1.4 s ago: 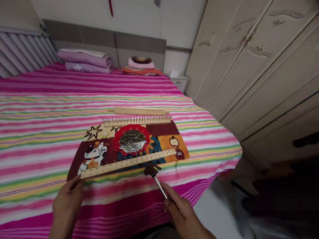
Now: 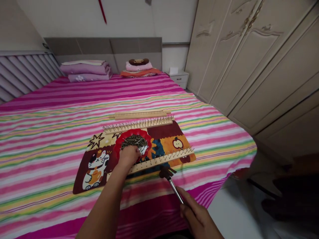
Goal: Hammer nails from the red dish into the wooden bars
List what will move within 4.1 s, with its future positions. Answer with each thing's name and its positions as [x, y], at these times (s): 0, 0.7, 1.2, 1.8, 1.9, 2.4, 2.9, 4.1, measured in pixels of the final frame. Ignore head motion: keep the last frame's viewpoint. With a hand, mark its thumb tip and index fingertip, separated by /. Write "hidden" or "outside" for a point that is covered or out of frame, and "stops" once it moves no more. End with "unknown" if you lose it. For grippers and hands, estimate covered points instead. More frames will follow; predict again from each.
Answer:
claw hammer with metal shaft: [173, 185] [171, 189] [171, 186] [174, 184] [174, 184] [160, 173] [163, 173] [173, 178]
small metal nail: hidden [118, 165] [131, 172] [145, 163] [145, 163] [147, 165] [147, 165] hidden
left hand: [139, 154]/[139, 154] [119, 165]/[117, 165] [133, 172]/[131, 173] [145, 164]/[146, 164] [145, 164]/[146, 164] [146, 166]/[147, 165] [146, 166]/[148, 165] [135, 148]/[134, 150]
right hand: [180, 202]/[174, 187] [178, 205]/[171, 188] [179, 204]/[173, 186] [181, 201]/[174, 184] [180, 200]/[174, 184] [168, 187]/[160, 172] [171, 190]/[164, 173] [181, 195]/[174, 178]

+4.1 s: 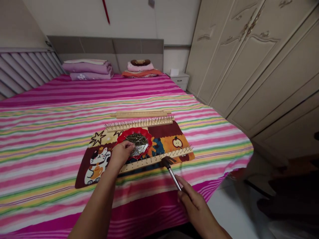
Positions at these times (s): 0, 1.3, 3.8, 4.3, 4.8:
small metal nail: [134, 145] [139, 162] hidden hidden hidden
small metal nail: hidden hidden hidden [132, 140] [125, 169]
left hand: [136, 146]/[134, 147] [139, 165]/[140, 163] [133, 151]/[136, 150] [130, 141]/[133, 141] [125, 168]/[122, 168]

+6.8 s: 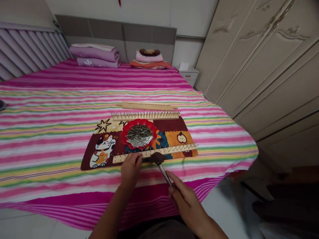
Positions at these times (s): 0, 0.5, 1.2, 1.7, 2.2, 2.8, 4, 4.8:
claw hammer with metal shaft: [163, 171] [155, 164] [168, 173] [169, 172] [166, 175] [167, 175] [151, 164] [169, 174]
small metal nail: hidden hidden hidden [130, 139] [125, 151] [135, 155] [137, 156] hidden
left hand: [141, 156]/[142, 156] [140, 156]/[142, 156] [132, 143]/[134, 142] [130, 141]/[131, 143] [125, 151]/[122, 147] [135, 155]/[134, 155] [135, 158]/[136, 156] [132, 143]/[134, 144]
right hand: [171, 187]/[163, 171] [164, 178]/[156, 163] [174, 188]/[169, 173] [175, 188]/[170, 174] [173, 191]/[167, 176] [174, 191]/[168, 176] [159, 179]/[152, 164] [175, 190]/[169, 175]

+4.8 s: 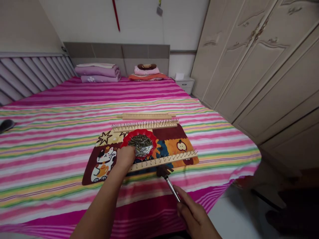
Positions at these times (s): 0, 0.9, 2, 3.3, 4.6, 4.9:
claw hammer with metal shaft: [170, 185] [167, 188] [167, 188] [140, 177] [163, 194] [165, 194]
small metal nail: hidden [124, 167] [130, 167] [131, 170] hidden hidden
left hand: [133, 154]/[135, 155] [123, 167]/[121, 163] [130, 168]/[129, 168] [130, 171]/[131, 171] [137, 152]/[137, 153] [131, 147]/[131, 148]
right hand: [177, 202]/[170, 185] [174, 204]/[168, 187] [174, 206]/[167, 188] [149, 190]/[139, 175] [170, 210]/[163, 192] [172, 209]/[164, 192]

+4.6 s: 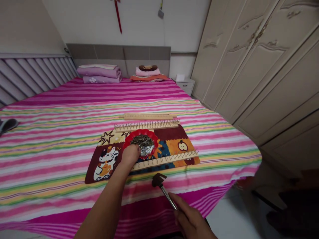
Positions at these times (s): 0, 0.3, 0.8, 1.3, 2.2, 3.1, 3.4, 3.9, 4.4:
claw hammer with metal shaft: [165, 193] [167, 193] [164, 194] [161, 192] [142, 178] [165, 195] [163, 196] [162, 198] [160, 199]
small metal nail: hidden [134, 146] [125, 168] [128, 168] [129, 169] hidden hidden hidden hidden
small metal nail: hidden hidden hidden hidden hidden hidden [135, 145] [132, 145] [118, 169]
left hand: [139, 151]/[139, 153] [134, 146]/[134, 148] [126, 168]/[124, 168] [127, 169]/[127, 169] [127, 172]/[129, 169] [137, 152]/[138, 154] [136, 147]/[136, 147] [136, 145]/[132, 145] [118, 169]/[116, 169]
right hand: [173, 209]/[165, 191] [175, 208]/[166, 191] [172, 211]/[165, 194] [170, 209]/[162, 191] [152, 194]/[143, 179] [173, 211]/[164, 195] [171, 211]/[162, 197] [171, 215]/[161, 199] [168, 216]/[160, 198]

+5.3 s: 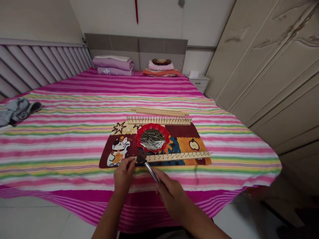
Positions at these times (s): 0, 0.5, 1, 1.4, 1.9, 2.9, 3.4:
claw hammer with metal shaft: [150, 169] [150, 166] [175, 189] [176, 190] [171, 192] [167, 193] [167, 195]
small metal nail: hidden hidden hidden hidden [135, 148] [127, 158] hidden
left hand: [134, 161]/[135, 160] [134, 162]/[133, 161] [146, 145]/[147, 146] [147, 142]/[146, 143] [137, 148]/[135, 146] [128, 158]/[126, 156] [130, 159]/[128, 160]
right hand: [158, 183]/[149, 168] [158, 182]/[150, 168] [183, 205]/[173, 190] [183, 205]/[173, 192] [180, 209]/[170, 192] [176, 210]/[167, 193] [176, 210]/[165, 194]

